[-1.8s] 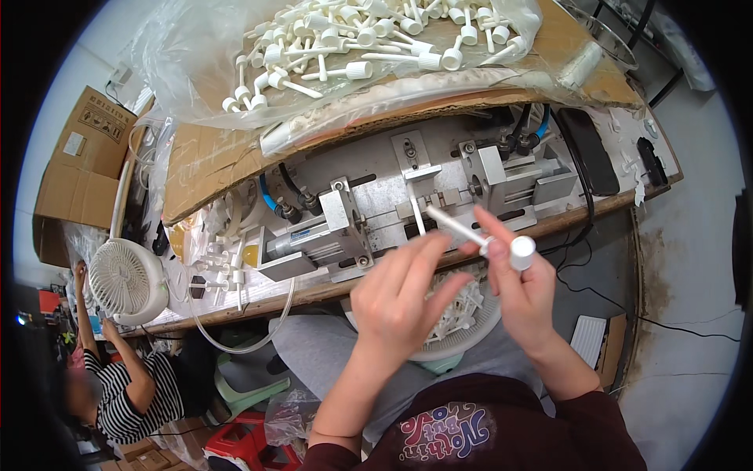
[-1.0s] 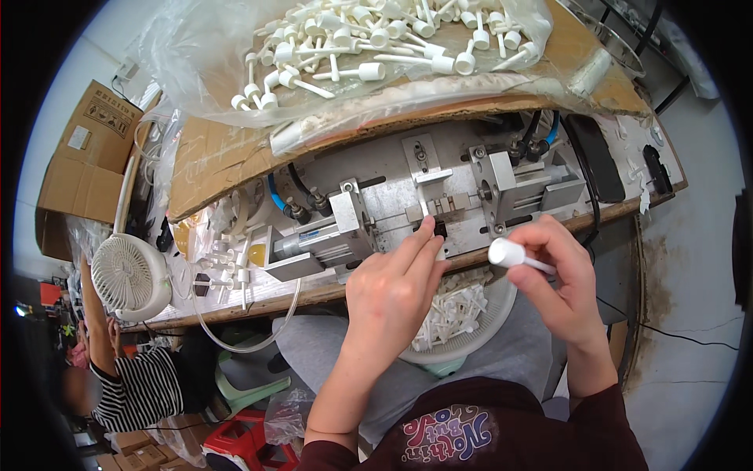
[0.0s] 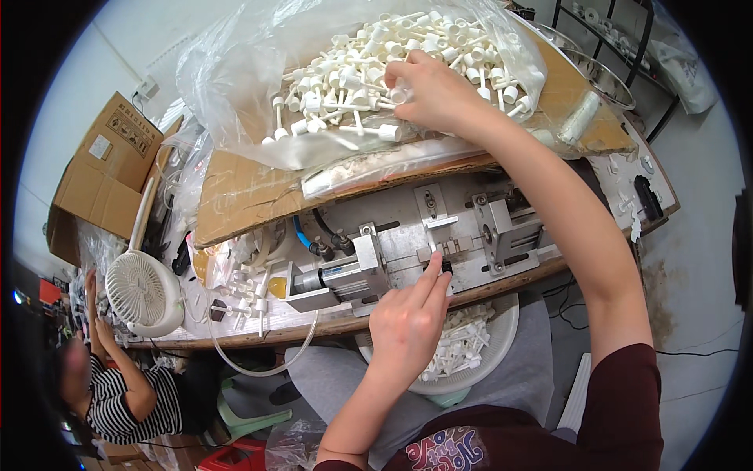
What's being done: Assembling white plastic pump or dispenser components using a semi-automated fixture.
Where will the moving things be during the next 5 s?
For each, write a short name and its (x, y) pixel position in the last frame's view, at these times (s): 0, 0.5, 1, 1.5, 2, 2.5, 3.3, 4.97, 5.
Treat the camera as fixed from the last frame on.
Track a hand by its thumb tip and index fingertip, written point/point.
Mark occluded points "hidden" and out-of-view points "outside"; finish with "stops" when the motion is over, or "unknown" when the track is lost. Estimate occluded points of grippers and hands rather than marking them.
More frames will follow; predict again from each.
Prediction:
white plastic capped stem: hidden hidden (461, 264) (450, 282) (436, 256) (435, 264) hidden hidden hidden
bunch of white capped stems: (400, 94) (454, 59) (413, 272) (412, 309) (388, 320) (374, 326) (379, 327) (433, 253) (432, 252)
left hand: (446, 298)/(444, 279) (443, 299)/(445, 279) (400, 272)/(454, 259) (425, 301)/(444, 291) (383, 310)/(407, 313) (373, 313)/(400, 316) (371, 315)/(393, 308) (445, 301)/(443, 281) (444, 300)/(443, 279)
right hand: (399, 110)/(389, 83) (454, 71)/(447, 53) (447, 324)/(426, 303) (465, 317)/(458, 298) (463, 307)/(449, 280) (454, 327)/(431, 303) (449, 300)/(441, 279) (392, 121)/(425, 110) (394, 121)/(425, 109)

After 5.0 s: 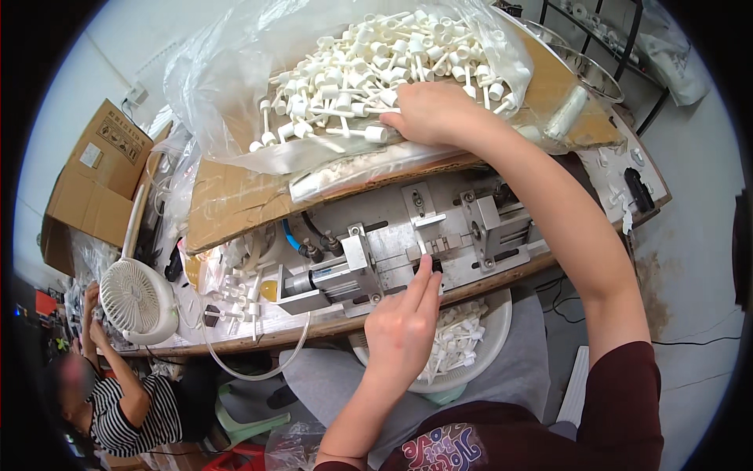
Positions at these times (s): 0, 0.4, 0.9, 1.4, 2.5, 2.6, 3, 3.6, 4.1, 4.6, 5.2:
white plastic capped stem: hidden hidden (401, 226) (423, 256) hidden hidden hidden hidden hidden hidden hidden
white plastic capped stem: hidden hidden hidden hidden (425, 250) (425, 251) (429, 268) hidden hidden hidden hidden
white plastic capped stem: hidden hidden hidden (517, 289) (509, 276) (512, 279) (471, 286) (418, 266) (424, 251) (434, 266) hidden
bunch of white capped stems: (394, 110) (389, 78) (436, 207) (509, 232) (517, 251) (520, 255) (505, 277) (536, 252) (534, 273) (467, 267) (423, 245)
left hand: (436, 298)/(435, 278) (437, 296)/(436, 276) (396, 272)/(390, 229) (432, 304)/(432, 284) (436, 297)/(437, 277) (436, 297)/(436, 276) (470, 332)/(474, 304) (436, 303)/(441, 278) (434, 297)/(435, 275) (414, 261)/(413, 226) (391, 134)/(367, 118)
right hand: (383, 121)/(413, 108) (408, 96)/(431, 89) (450, 230)/(450, 219) (495, 231)/(486, 254) (518, 245)/(494, 275) (517, 249)/(493, 273) (472, 278)/(461, 289) (537, 252)/(487, 248) (546, 282)/(520, 252) (472, 306)/(474, 281) (446, 295)/(446, 287)

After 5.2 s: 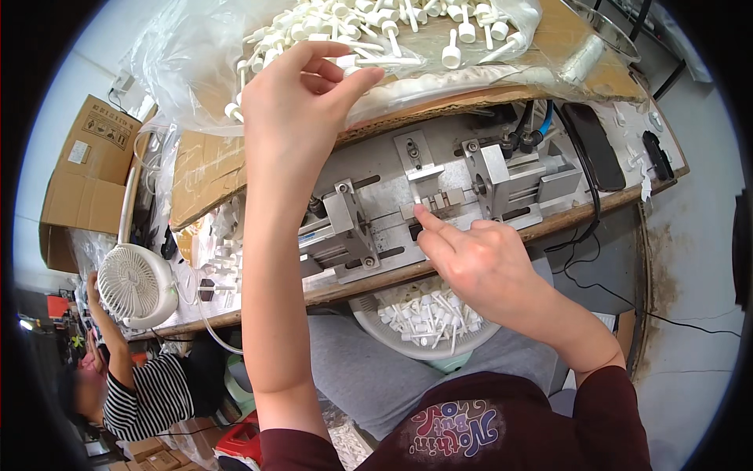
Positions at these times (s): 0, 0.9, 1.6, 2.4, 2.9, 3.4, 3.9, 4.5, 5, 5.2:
white plastic capped stem: (344, 61) (420, 207) hidden hidden hidden hidden hidden hidden hidden hidden
bunch of white capped stems: hidden (343, 55) (335, 74) (473, 194) (469, 230) (439, 224) (417, 211) (413, 229) hidden hidden
white plastic capped stem: hidden hidden hidden (308, 95) (308, 95) (318, 82) (291, 103) (330, 221) (414, 257) (423, 249)
left hand: (371, 78)/(343, 64) (431, 262)/(431, 237) (439, 256)/(440, 221) (443, 267)/(436, 244) (436, 259)/(426, 232) (319, 92)/(304, 83) (324, 91)/(307, 92) (353, 266)/(339, 223) (421, 298)/(420, 271) (427, 289)/(428, 261)
right hand: (445, 259)/(445, 250) (391, 67)/(396, 54) (372, 69)/(347, 65) (482, 224)/(464, 200) (498, 252)/(493, 225) (450, 261)/(446, 242) (442, 266)/(431, 243) (322, 121)/(334, 83) (281, 76)/(286, 26) (331, 65)/(290, 37)

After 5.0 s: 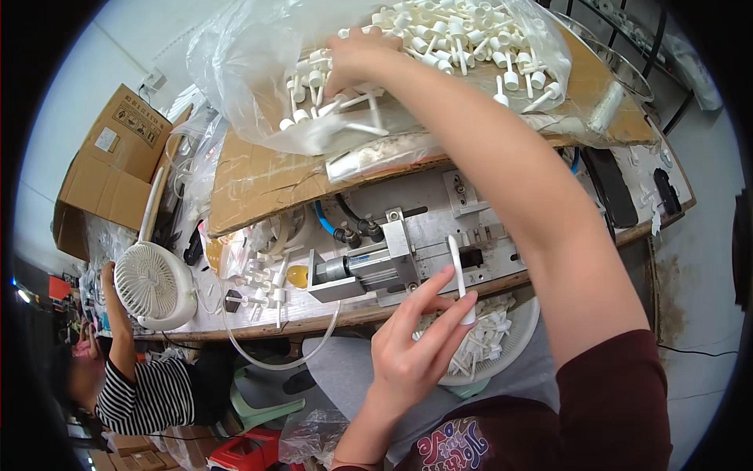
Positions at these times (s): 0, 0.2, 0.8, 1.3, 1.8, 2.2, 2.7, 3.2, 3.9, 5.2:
white plastic capped stem: (460, 283) (465, 276) (464, 232) (475, 255) hidden hidden hidden hidden hidden hidden
bunch of white capped stems: hidden hidden (439, 93) (486, 86) (487, 258) (503, 287) (469, 312) (447, 289) (399, 306) (423, 279)
white plastic capped stem: hidden hidden hidden hidden hidden hidden (484, 267) (492, 272) (465, 238) hidden
left hand: (463, 321)/(467, 295) (466, 313)/(471, 287) (473, 288)/(476, 265) (493, 288)/(449, 207) (497, 268)/(479, 225) (495, 295)/(498, 259) (476, 316)/(473, 292) (449, 301)/(443, 281) (400, 304)/(402, 278) (443, 318)/(426, 280)
right hand: (335, 97)/(340, 48) (386, 94)/(346, 60) (450, 84)/(436, 74) (501, 90)/(482, 80) (506, 282)/(495, 249) (495, 313)/(492, 273) (510, 319)/(504, 303) (497, 305)/(495, 285) (474, 291)/(468, 261) (478, 284)/(480, 270)

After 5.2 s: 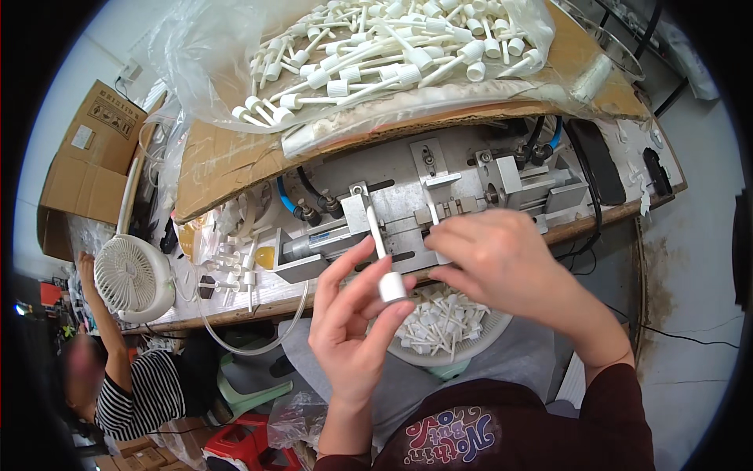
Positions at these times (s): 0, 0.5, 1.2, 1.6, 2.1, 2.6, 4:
bunch of white capped stems: (384, 259) (433, 214) hidden hidden hidden hidden hidden
bunch of white capped stems: hidden hidden outside (494, 151) (554, 239) (508, 293) (529, 270)
white plastic capped stem: hidden hidden hidden (442, 208) (434, 220) (439, 232) hidden
left hand: (407, 300)/(386, 260) (445, 274)/(444, 252) (450, 262)/(444, 228) (423, 259)/(427, 227) (437, 268)/(444, 246) (470, 300)/(467, 262) (441, 268)/(445, 245)
right hand: (446, 263)/(448, 247) (368, 70)/(359, 53) outside (451, 167)/(430, 172) (507, 224)/(499, 201) (498, 282)/(489, 251) (502, 258)/(501, 223)

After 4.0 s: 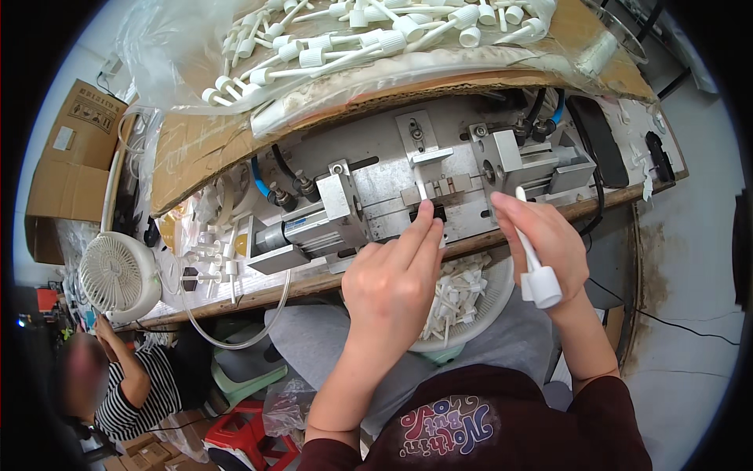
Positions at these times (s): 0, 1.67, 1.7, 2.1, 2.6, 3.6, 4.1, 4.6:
bunch of white capped stems: (532, 259) (439, 234) (439, 222) (423, 200) (424, 193) hidden hidden hidden
white plastic capped stem: hidden hidden hidden (370, 25) (366, 174) (427, 190) hidden hidden
white plastic capped stem: hidden hidden hidden hidden hidden (369, 38) (418, 213) (423, 196)
white plastic capped stem: hidden hidden hidden hidden hidden (412, 35) (509, 184) (501, 187)
left hand: (434, 252)/(437, 228) (343, 51)/(333, 28) (350, 45)/(336, 23) (361, 39)/(357, 24) (385, 235)/(376, 182) (442, 253)/(436, 223) (425, 262)/(424, 235) (439, 249)/(438, 226)
right hand: (502, 244)/(501, 205) (463, 265)/(462, 247) (460, 266)/(458, 247) (447, 258)/(442, 242) (431, 242)/(433, 217) (396, 43)/(377, 28) (481, 207)/(484, 154) (499, 235)/(505, 199)

